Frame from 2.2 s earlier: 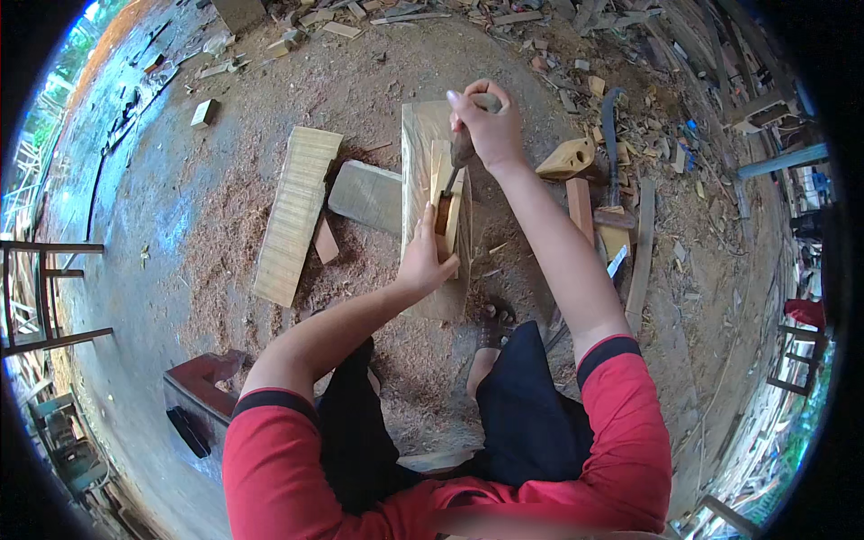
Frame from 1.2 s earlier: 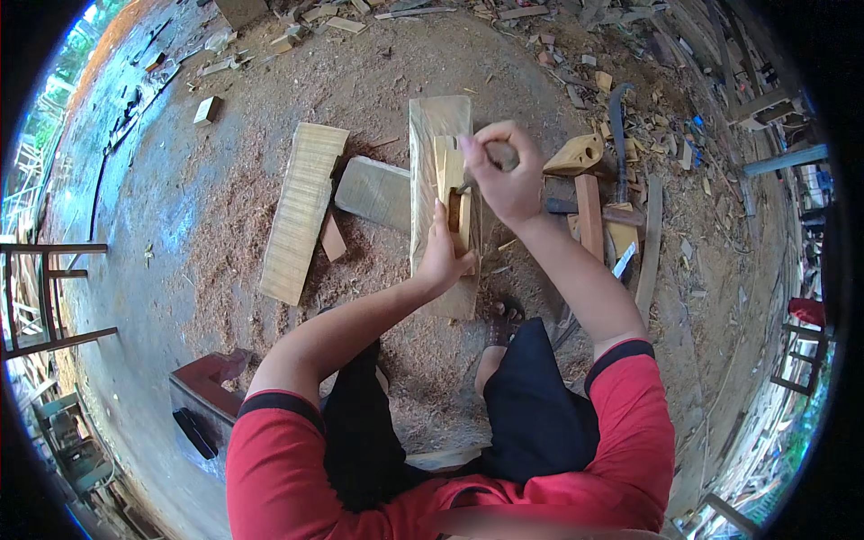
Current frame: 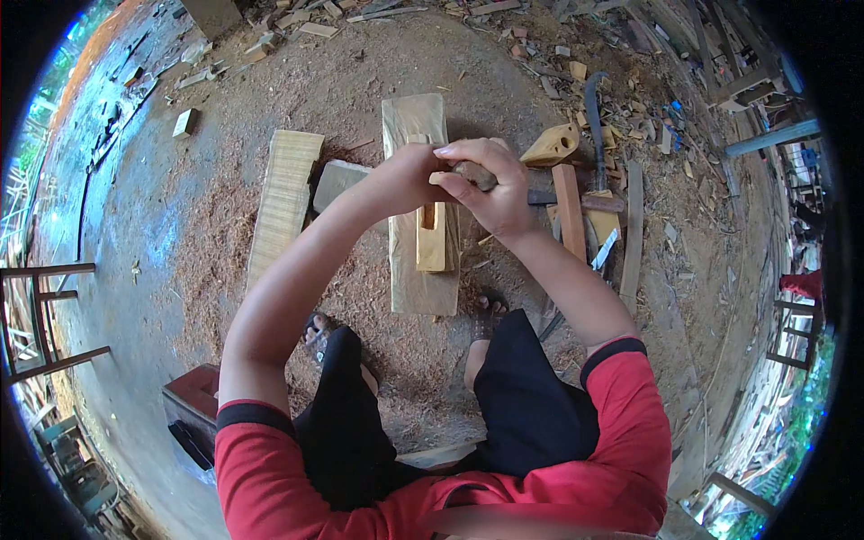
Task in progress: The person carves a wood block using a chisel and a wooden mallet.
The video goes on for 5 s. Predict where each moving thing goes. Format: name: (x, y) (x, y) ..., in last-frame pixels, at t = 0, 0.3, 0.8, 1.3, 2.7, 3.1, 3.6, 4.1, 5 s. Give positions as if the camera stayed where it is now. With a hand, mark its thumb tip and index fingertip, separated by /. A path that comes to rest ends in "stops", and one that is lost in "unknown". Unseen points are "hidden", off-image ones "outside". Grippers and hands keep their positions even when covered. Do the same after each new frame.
wooden-handled chisel: (466, 175) (464, 172) (438, 168) (417, 150) (437, 145) (440, 144) (438, 143) (420, 137) (416, 138)
reddish wooden mallet bar: (570, 212) (570, 212) (570, 212) (586, 218) (606, 139) (599, 124) (565, 183) (580, 209) (577, 213)
left hand: (460, 200)/(457, 174) (458, 203)/(462, 172) (456, 189)/(453, 176) (439, 170)/(435, 161) (449, 168)/(447, 155) (457, 171)/(454, 149) (456, 172)/(453, 147) (445, 159)/(447, 149) (432, 162)/(431, 150)
right hand: (441, 180)/(452, 158) (440, 170)/(450, 150) (508, 210)/(534, 182) (561, 254)/(586, 242) (609, 211)/(618, 175) (605, 244)/(621, 175) (581, 215)/(597, 189) (579, 245)/(600, 232) (522, 159)/(546, 115)

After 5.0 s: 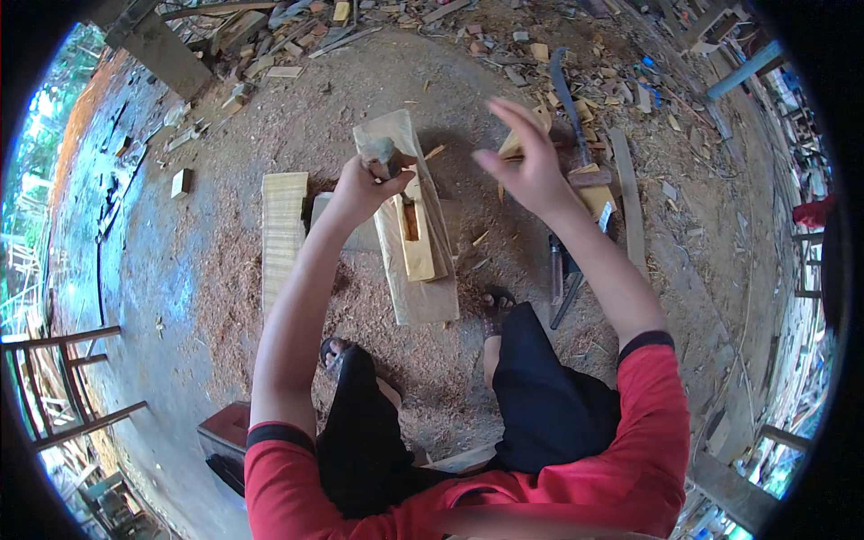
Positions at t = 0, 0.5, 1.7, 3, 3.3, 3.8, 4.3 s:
wooden-handled chisel: (383, 158) (397, 171) (428, 184) (417, 178) (411, 175) (418, 167) (408, 171)
reddish wooden mallet bar: (559, 193) (549, 199) (549, 199) (574, 204) (564, 198) (558, 196) (485, 177)
left hand: (403, 177)/(399, 166) (437, 224)/(384, 174) (442, 234)/(395, 205) (447, 180)/(433, 174) (441, 181)/(431, 176) (446, 177)/(437, 167) (440, 173)/(432, 157)
right hand: (479, 154)/(494, 105) (361, 146)/(377, 159) (445, 152)/(449, 157) (555, 197)/(574, 186) (580, 243)/(600, 225) (576, 239)/(593, 229) (547, 240)/(556, 203)

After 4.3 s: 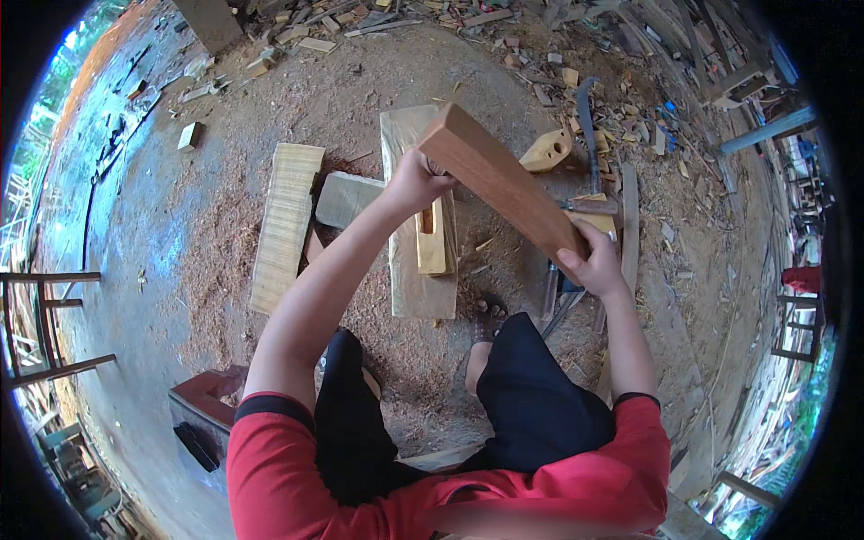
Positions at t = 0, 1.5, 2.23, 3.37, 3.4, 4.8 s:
wooden-handled chisel: (435, 166) (432, 150) (440, 152) (441, 156) (442, 157) (430, 147)
reddish wooden mallet bar: (506, 186) (587, 149) (567, 214) (560, 234) stops
left hand: (465, 174)/(461, 157) (458, 169)/(457, 160) (464, 175)/(466, 155) (461, 174)/(463, 163) (460, 176)/(461, 164) (448, 235)/(406, 204)
right hand: (554, 257)/(567, 224) (595, 241)/(600, 216) (573, 248)/(577, 258) (546, 223)/(558, 206) (536, 208)/(545, 188) (402, 109)/(421, 105)

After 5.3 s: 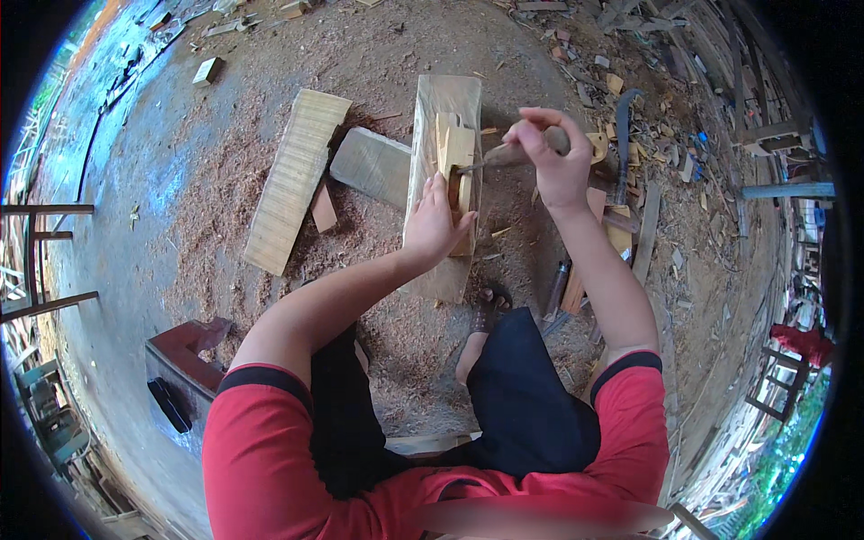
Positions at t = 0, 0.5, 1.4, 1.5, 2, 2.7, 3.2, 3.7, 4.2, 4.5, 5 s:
wooden-handled chisel: (510, 154) (520, 157) (488, 208) (492, 219) (490, 178) (445, 170) (441, 169) (458, 149) (475, 148) (470, 149) (462, 141)
reddish wooden mallet bar: (582, 256) (582, 256) (582, 256) (582, 256) (582, 256) (587, 244) (581, 243) (638, 204) (680, 192) (606, 199) (582, 217)
left hand: (472, 217)/(436, 175) (472, 215)/(436, 174) (454, 207)/(429, 180) (468, 207)/(435, 180) (493, 200)/(494, 163) (477, 179)/(467, 173) (471, 176)/(461, 170) (482, 166)/(473, 163) (491, 175)/(495, 148) (485, 174)/(490, 152) (483, 164)/(474, 156)
right hand: (512, 134)/(516, 123) (492, 137)/(509, 134) (448, 211)/(467, 193) (451, 220)/(472, 202) (455, 174)/(476, 161) (568, 248)/(586, 247) (560, 271)/(583, 271) (607, 264)/(627, 236) (600, 269)/(631, 229) (599, 255)/(623, 222) (576, 242)/(588, 228)

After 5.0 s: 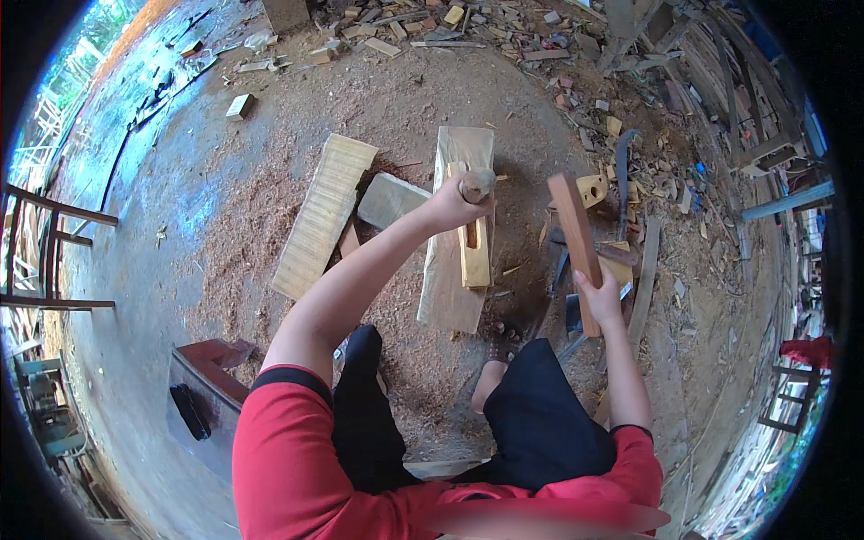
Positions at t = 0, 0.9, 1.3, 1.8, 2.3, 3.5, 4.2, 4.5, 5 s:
wooden-handled chisel: (475, 186) (473, 172) (472, 172) (475, 171) (483, 172) (516, 199) (498, 234) (488, 218) (484, 208)
reddish wooden mallet bar: (578, 248) (613, 298) (611, 303) (618, 298) stops
left hand: (493, 207)/(485, 200) (494, 193)/(483, 190) (492, 194)/(481, 190) (497, 193)/(487, 189) (498, 201)/(493, 166) (494, 274)/(452, 210) (489, 274)/(458, 213) (506, 230)/(491, 194) (506, 217)/(498, 207)
right hand: (576, 274)/(587, 262) (593, 315)/(609, 321) (600, 312)/(613, 315) (605, 230)/(617, 216) (457, 167)/(461, 166) (515, 196)/(519, 192) (475, 237)/(488, 229) (462, 236)/(492, 208) (569, 258)/(591, 247)

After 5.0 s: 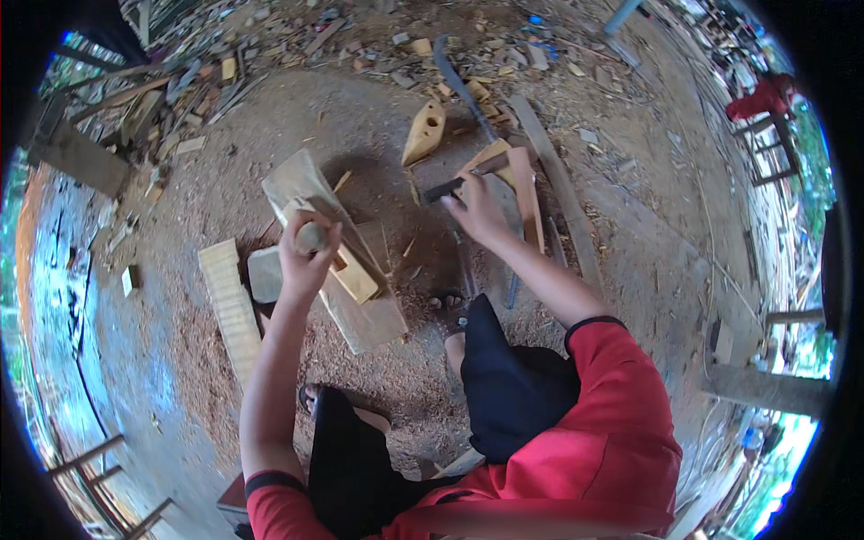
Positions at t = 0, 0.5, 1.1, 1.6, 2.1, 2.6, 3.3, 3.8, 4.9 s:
wooden-handled chisel: (312, 239) (292, 234) (304, 225) (320, 218) (309, 212) (282, 226) (277, 236) (238, 243) (285, 302)
reddish wooden mallet bar: (527, 200) (527, 200) (526, 175) (352, 196) (435, 157) (548, 187) (538, 196) stops
dark blue square sheet: (506, 247) (506, 247) (506, 247) (506, 247) (506, 247) (506, 247) (506, 247) (499, 247) (327, 303)
left hand: (337, 229)/(324, 228) (320, 221)/(310, 223) (329, 217)/(318, 215) (341, 225)/(324, 209) (327, 213)/(322, 208) (307, 218)/(301, 220) (297, 222)/(291, 223) (238, 222)/(235, 226) (301, 317)/(306, 316)
right hand: (448, 201)/(462, 173) (543, 201)/(542, 220) (522, 206)/(541, 198) (462, 234)/(470, 175) (486, 190)/(499, 163) (549, 215)/(568, 210) (516, 231)/(528, 216) (520, 242)/(517, 216) (359, 255)/(340, 253)

